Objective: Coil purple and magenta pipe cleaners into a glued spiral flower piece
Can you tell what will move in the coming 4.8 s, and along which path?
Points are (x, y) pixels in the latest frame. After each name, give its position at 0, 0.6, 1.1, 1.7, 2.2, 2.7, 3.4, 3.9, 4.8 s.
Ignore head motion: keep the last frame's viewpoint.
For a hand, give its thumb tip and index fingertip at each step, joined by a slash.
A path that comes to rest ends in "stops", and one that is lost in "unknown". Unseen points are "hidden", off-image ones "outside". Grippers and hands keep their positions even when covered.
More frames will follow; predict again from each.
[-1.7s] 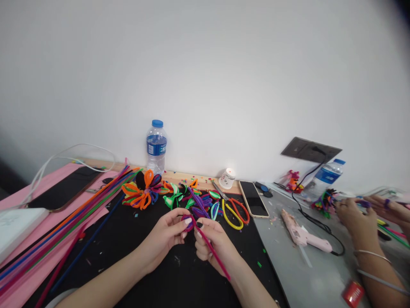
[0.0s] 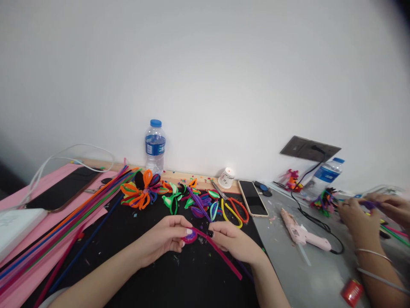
purple and magenta pipe cleaner spiral: (191, 235) (192, 230) (191, 224) (191, 222) (191, 220) (190, 220) (191, 220) (191, 222) (192, 225)
left hand: (194, 231)/(191, 230) (193, 226)/(190, 225) (193, 222)/(193, 216) (191, 221)/(192, 216) (190, 219)/(191, 213) (191, 220)/(191, 214) (189, 219)/(190, 215) (192, 223)/(193, 214) (195, 226)/(196, 218)
right hand: (210, 234)/(220, 245) (209, 235)/(216, 244) (205, 231)/(210, 240) (204, 231)/(209, 239) (202, 227)/(208, 236) stops

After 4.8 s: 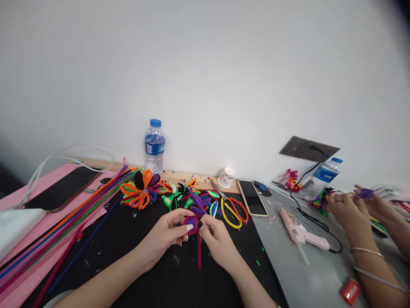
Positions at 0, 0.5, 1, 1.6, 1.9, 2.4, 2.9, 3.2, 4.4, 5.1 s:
left hand: (195, 226)/(196, 218) (194, 223)/(193, 220) (189, 217)/(188, 215) (189, 216)/(187, 212) (189, 217)/(187, 214) (190, 217)/(187, 214) (191, 218)/(188, 215) (192, 218)/(187, 216) (193, 221)/(192, 216) (191, 221)/(190, 215)
right hand: (201, 225)/(207, 235) (200, 226)/(205, 236) (202, 224)/(206, 235) (198, 231)/(202, 243) (198, 231)/(203, 242) (197, 231)/(196, 242) (198, 230)/(201, 241) (198, 229)/(201, 241) (199, 227)/(203, 238) (197, 228)/(200, 239)

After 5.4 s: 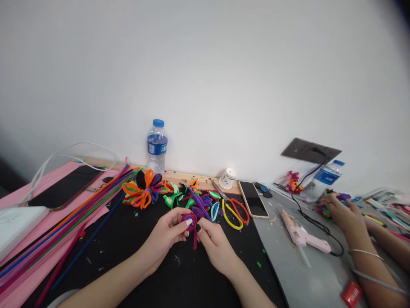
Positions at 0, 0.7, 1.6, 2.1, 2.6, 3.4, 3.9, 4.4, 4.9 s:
pink hot glue gun: (299, 234) (299, 234) (299, 234) (299, 234) (299, 234) (297, 233) (304, 227) (263, 232) (230, 225)
left hand: (193, 221)/(192, 215) (194, 223)/(195, 214) (187, 211)/(186, 208) (190, 215)/(191, 212) (190, 216)/(191, 213) (193, 221)/(194, 212) (192, 219)/(194, 211) (190, 217)/(191, 210) (189, 217)/(190, 210)
right hand: (198, 228)/(201, 240) (211, 216)/(209, 215) (228, 204)/(223, 201) (222, 212)/(224, 209) (230, 206)/(226, 212) (316, 244)/(302, 224) (305, 236)/(300, 225) (252, 241)/(245, 235) (222, 233)/(219, 230)

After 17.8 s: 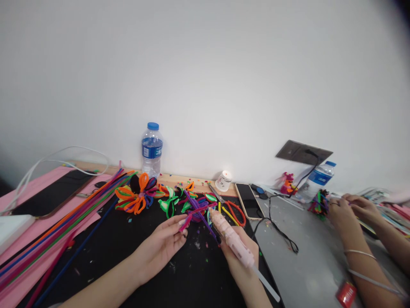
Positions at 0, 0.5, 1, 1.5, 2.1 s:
purple and magenta pipe cleaner spiral: (185, 223) (185, 223) (185, 222) (184, 221) (189, 234)
pink hot glue gun: hidden hidden hidden (280, 222) (284, 232)
left hand: (184, 225)/(186, 217) (184, 225)/(186, 217) (183, 223)/(185, 215) (182, 224)/(184, 215) (189, 231)/(191, 226)

